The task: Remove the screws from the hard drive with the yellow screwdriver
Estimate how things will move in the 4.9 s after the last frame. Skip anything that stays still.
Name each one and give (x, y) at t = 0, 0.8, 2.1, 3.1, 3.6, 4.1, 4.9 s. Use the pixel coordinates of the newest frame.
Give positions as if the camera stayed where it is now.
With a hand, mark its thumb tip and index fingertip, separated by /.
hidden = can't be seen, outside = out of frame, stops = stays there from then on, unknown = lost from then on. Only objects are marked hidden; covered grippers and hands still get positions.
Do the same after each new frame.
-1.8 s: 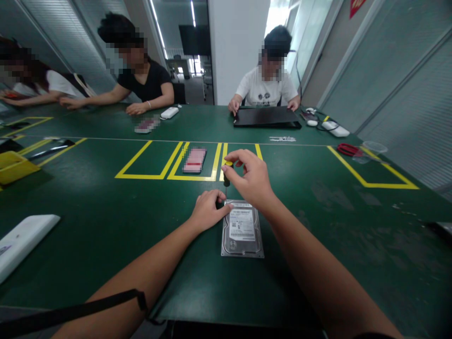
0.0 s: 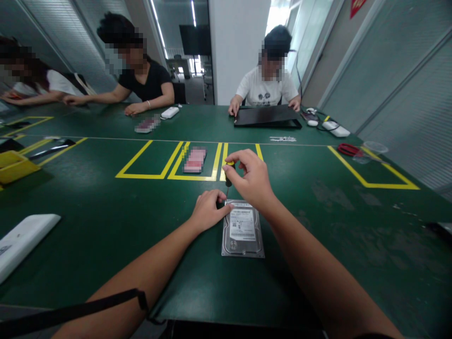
yellow and black screwdriver: (229, 179) (227, 178) (228, 178) (228, 178) (229, 177) (230, 177) (240, 171)
right hand: (228, 166)/(227, 165) (230, 166)/(225, 165) (231, 166)/(226, 165) (226, 171)/(226, 162) (222, 177)/(227, 175) (222, 177)/(228, 176) (232, 175)/(230, 172)

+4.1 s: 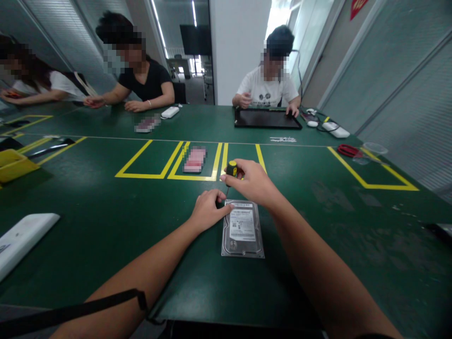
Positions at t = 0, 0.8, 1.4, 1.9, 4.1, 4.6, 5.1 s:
yellow and black screwdriver: (230, 177) (240, 172) (263, 199) (278, 200) (285, 211) stops
right hand: (222, 177)/(228, 176) (232, 175)/(230, 172) (263, 196)/(253, 194) (279, 216)/(270, 212) unknown

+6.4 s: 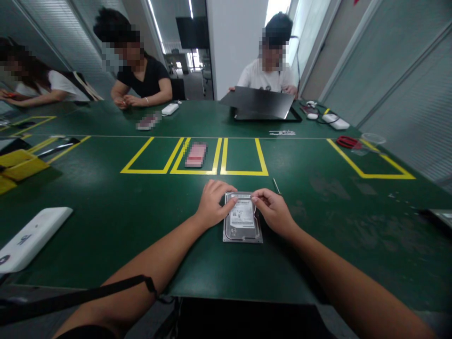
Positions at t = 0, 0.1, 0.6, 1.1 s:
left hand: (236, 198)/(235, 192) (239, 202)/(241, 195) (243, 207)/(248, 205) (245, 208)/(248, 208)
right hand: (252, 198)/(252, 201) (252, 199)/(252, 202) (249, 205)/(248, 209) (249, 206)/(252, 211)

